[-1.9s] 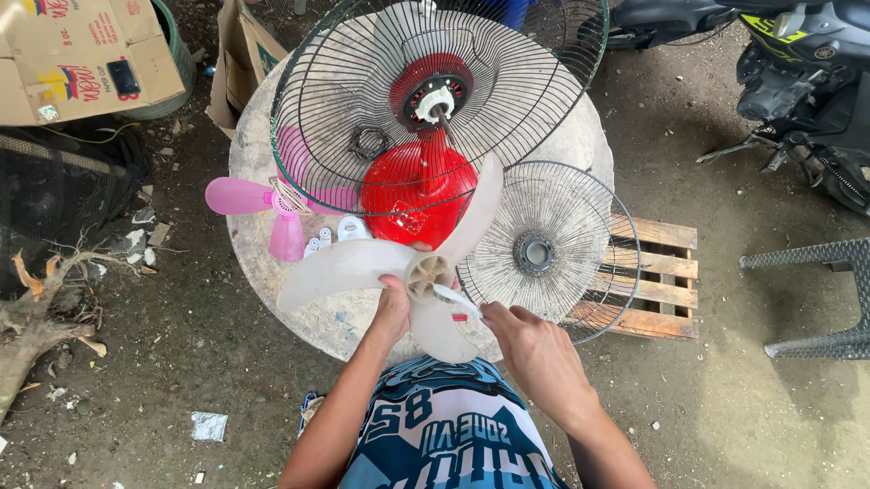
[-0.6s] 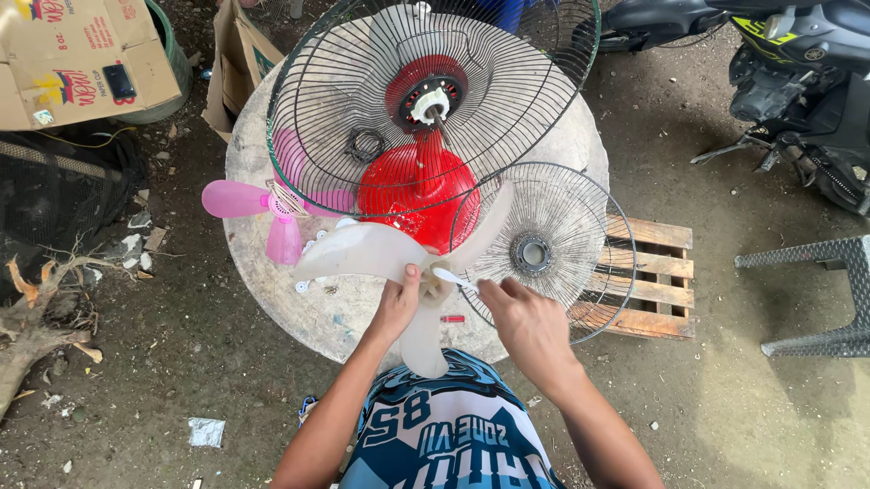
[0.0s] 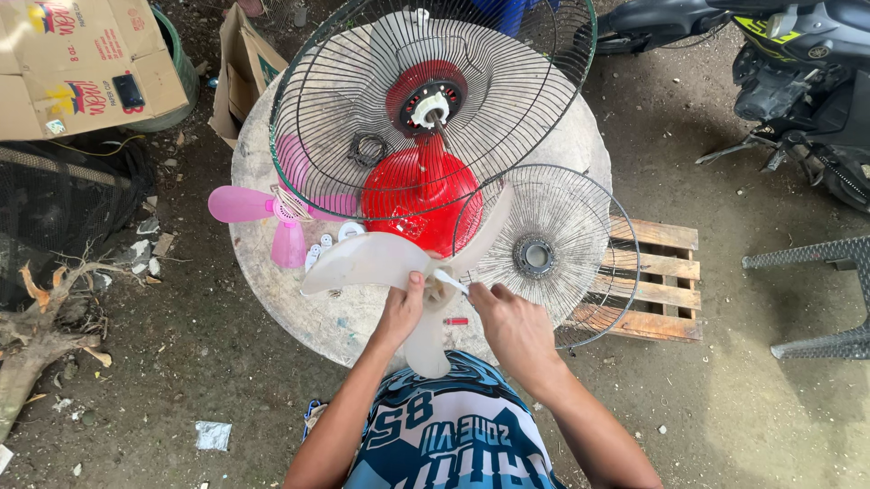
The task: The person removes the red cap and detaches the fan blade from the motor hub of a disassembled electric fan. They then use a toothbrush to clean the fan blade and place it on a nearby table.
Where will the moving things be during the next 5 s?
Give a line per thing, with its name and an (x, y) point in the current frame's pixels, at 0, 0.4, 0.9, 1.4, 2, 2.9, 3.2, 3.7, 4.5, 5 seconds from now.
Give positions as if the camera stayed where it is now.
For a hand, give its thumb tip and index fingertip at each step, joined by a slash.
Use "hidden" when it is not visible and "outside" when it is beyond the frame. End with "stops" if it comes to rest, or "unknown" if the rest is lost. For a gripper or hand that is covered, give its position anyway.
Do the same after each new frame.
translucent white three-blade fan propeller: (436, 287) (440, 289) (441, 288) (434, 276) (438, 282) (435, 281) (429, 269) (431, 275) stops
white and blue toothbrush: (466, 289) (471, 291) (478, 282) (485, 284) (469, 292) (457, 302) (459, 302) (454, 308) (451, 313) (461, 308)
left hand: (420, 271)/(435, 262) (424, 271)/(437, 260) (419, 266)/(431, 261) (410, 264)/(430, 257) (421, 273)/(435, 256) (409, 280)/(430, 259) (391, 274)/(426, 247) (415, 276)/(428, 254) (402, 289)/(430, 250) (412, 285)/(430, 250)
right hand: (476, 301)/(477, 293) (489, 309)/(481, 288) (499, 300)/(487, 278) (497, 295)/(503, 291) (484, 307)/(487, 297) (471, 326)/(454, 295) (469, 305)/(456, 303) (469, 342)/(451, 305) (465, 322)/(452, 306) (478, 335)/(459, 300)

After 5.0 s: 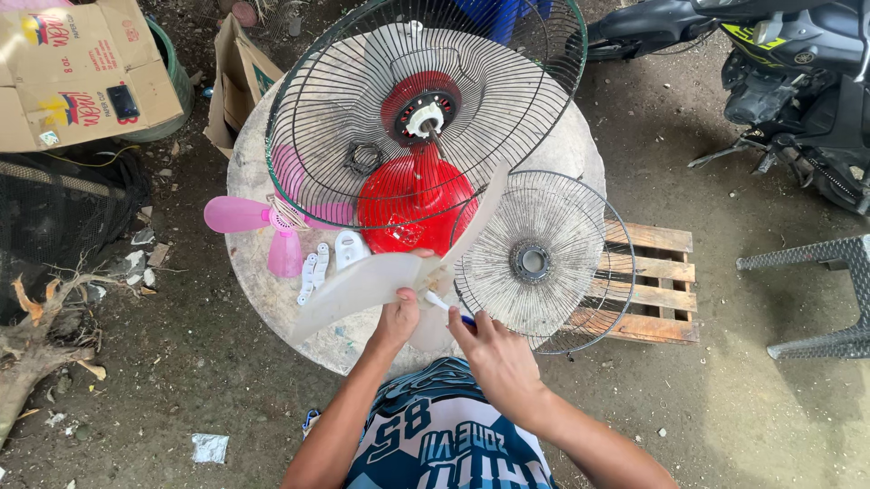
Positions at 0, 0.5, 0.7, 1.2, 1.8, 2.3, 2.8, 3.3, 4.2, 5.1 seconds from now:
translucent white three-blade fan propeller: (432, 281) (407, 282) (415, 283) (430, 283) (426, 278) (420, 279) (414, 286) (427, 290) (426, 282) (414, 283)
white and blue toothbrush: (458, 315) (468, 310) (452, 305) (472, 302) (455, 313) (432, 313) (458, 286) (468, 262) (475, 273) (472, 298)
left hand: (409, 293)/(427, 257) (359, 283)/(404, 251) (367, 286)/(409, 252) (398, 294)/(424, 258) (385, 285)/(421, 251) (383, 281)/(416, 250) (371, 259)/(425, 262) (400, 262)/(422, 260) (399, 266)/(409, 257) (391, 278)/(413, 256)
right hand: (476, 342)/(457, 307) (483, 317)/(469, 305) (486, 338)/(457, 302) (500, 332)/(470, 294) (481, 329)/(463, 306) (466, 341)/(436, 304) (478, 297)/(467, 278) (490, 272)/(477, 258) (481, 284)/(475, 272) (480, 309)/(493, 306)

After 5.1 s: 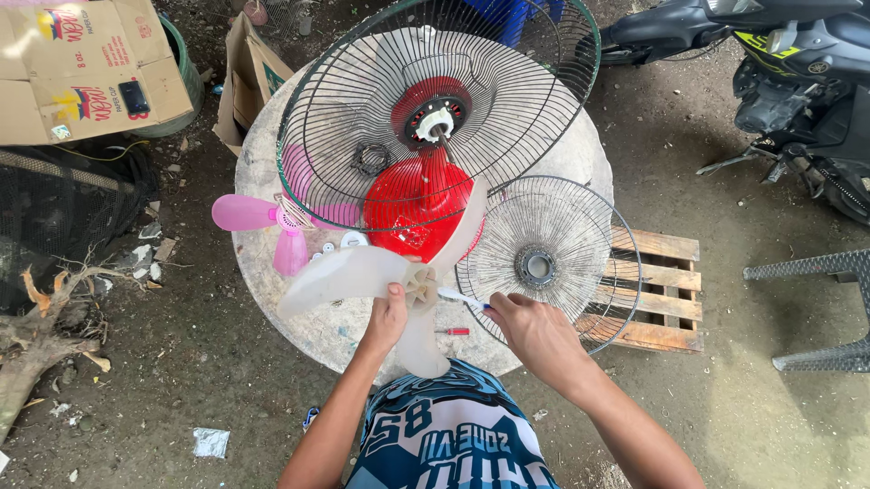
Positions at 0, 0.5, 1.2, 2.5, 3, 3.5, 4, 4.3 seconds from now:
translucent white three-blade fan propeller: (419, 287) (427, 285) (432, 317) (401, 308) (378, 319) (366, 315) (372, 311) (387, 310)
white and blue toothbrush: (477, 303) (462, 298) (490, 282) (458, 299) (515, 257) (487, 284) (457, 309) (458, 294)
left hand: (396, 280)/(419, 259) (418, 282)/(433, 255) (445, 314)/(448, 292) (393, 293)/(399, 280) (376, 300)/(383, 290) (361, 298)/(373, 290) (363, 291)/(379, 282) (380, 292)/(389, 281)
right hand: (484, 315)/(498, 311) (483, 311)/(486, 301) (460, 277)/(460, 276) (477, 298)/(483, 308) (514, 276)/(518, 294) (494, 290)/(499, 298) (470, 310)/(481, 315) (469, 302)/(472, 303)

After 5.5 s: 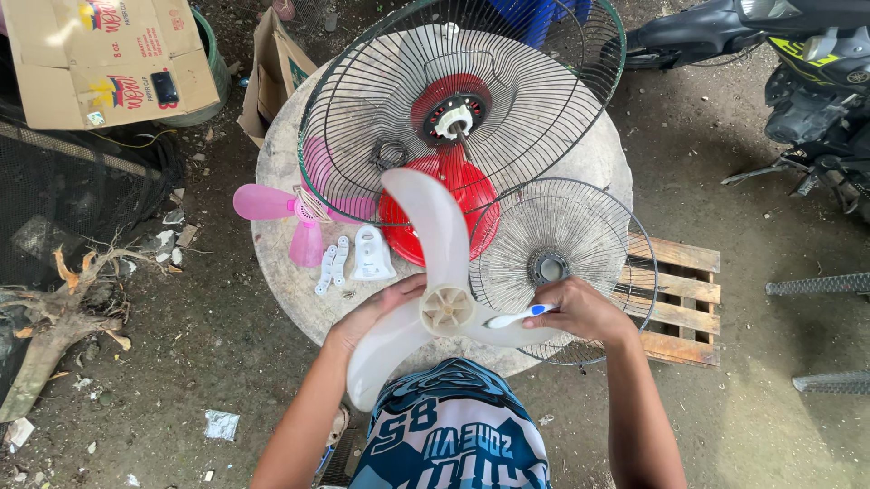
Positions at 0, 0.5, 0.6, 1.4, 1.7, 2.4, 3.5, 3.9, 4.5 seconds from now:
translucent white three-blade fan propeller: (446, 308) (422, 288) (424, 288) (414, 293) (410, 292) (399, 296) (376, 312) (367, 306) (379, 277)
white and blue toothbrush: (527, 312) (508, 285) (483, 290) (482, 291) (502, 277) (508, 264) (520, 257) (499, 278) (489, 296)
left hand: (392, 294)/(440, 279) (413, 276)/(424, 270) (414, 276)/(425, 271) (395, 277)/(410, 272) (392, 276)/(412, 273) (378, 281)/(399, 275) (366, 294)/(378, 283) (350, 286)/(371, 281) (378, 289)/(371, 260)
right hand: (526, 326)/(540, 318) (516, 297)/(514, 314) (491, 302)/(491, 321) (493, 296)/(496, 301) (496, 296)/(500, 303) (516, 273)/(520, 287) (515, 280)/(523, 289) (503, 291)/(509, 298) (477, 327)/(475, 324)

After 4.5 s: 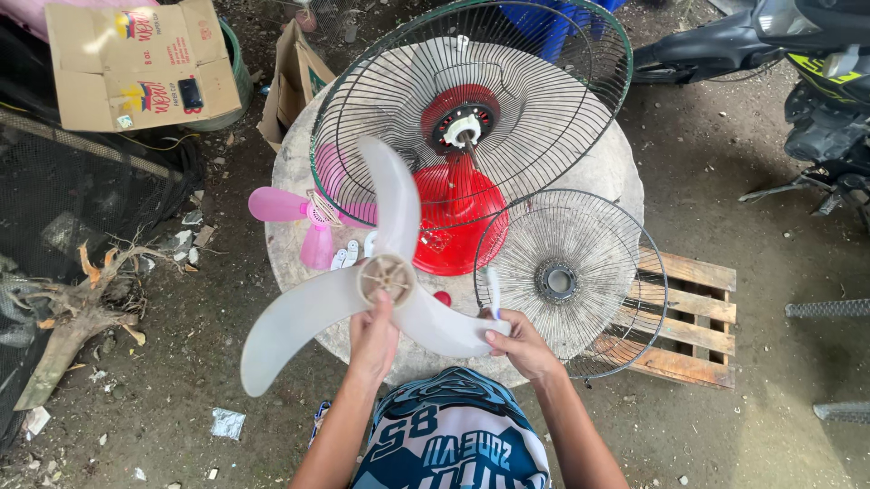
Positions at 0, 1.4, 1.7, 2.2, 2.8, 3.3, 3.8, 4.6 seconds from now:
translucent white three-blade fan propeller: (386, 281) (427, 308) (427, 306) (410, 312) (396, 326) (387, 318) (391, 308) (368, 311)
white and blue toothbrush: (495, 304) (485, 294) (496, 291) (516, 287) (506, 288) (486, 298) (479, 300) (461, 313)
left hand: (385, 293)/(379, 264) (417, 308)/(423, 288) (411, 300)/(424, 285) (393, 303)/(411, 287) (381, 318)/(400, 303) (367, 304)/(392, 291) (365, 291)/(394, 279) (338, 290)/(376, 285)
right hand: (481, 335)/(480, 332) (493, 307)/(500, 323) (496, 308)/(501, 324) (524, 294)/(531, 314) (523, 291)/(527, 305) (499, 307)/(502, 318) (487, 308)/(492, 321) (480, 311)/(489, 317)

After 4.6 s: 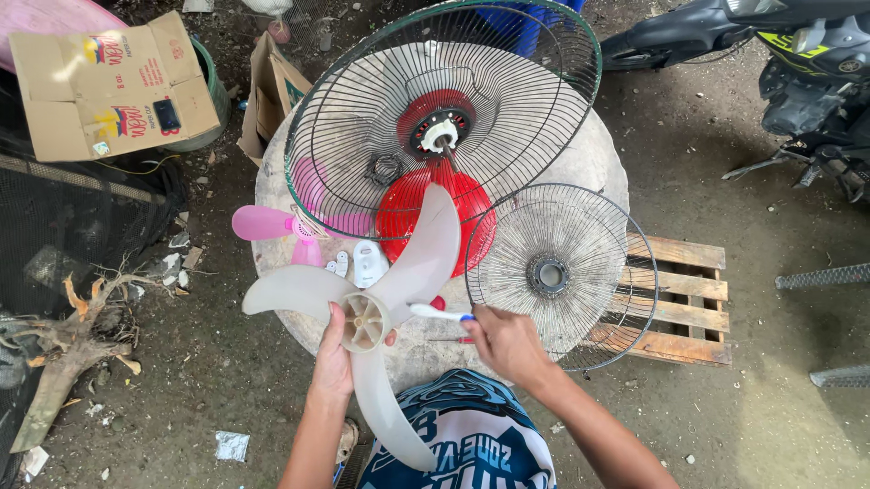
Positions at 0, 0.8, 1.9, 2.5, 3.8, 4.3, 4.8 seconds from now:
translucent white three-blade fan propeller: (362, 322) (391, 332) (421, 321) (424, 312) (442, 311) (425, 322) (426, 322)
white and blue toothbrush: (454, 316) hidden (496, 339) (455, 333) (453, 360) (487, 342) (472, 319)
left hand: (329, 304)/(368, 296) (375, 330)/(387, 304) (435, 356)/(407, 281) (450, 342)/(425, 279) (402, 331)/(429, 282) (398, 301)/(429, 298) (399, 297)/(423, 291)

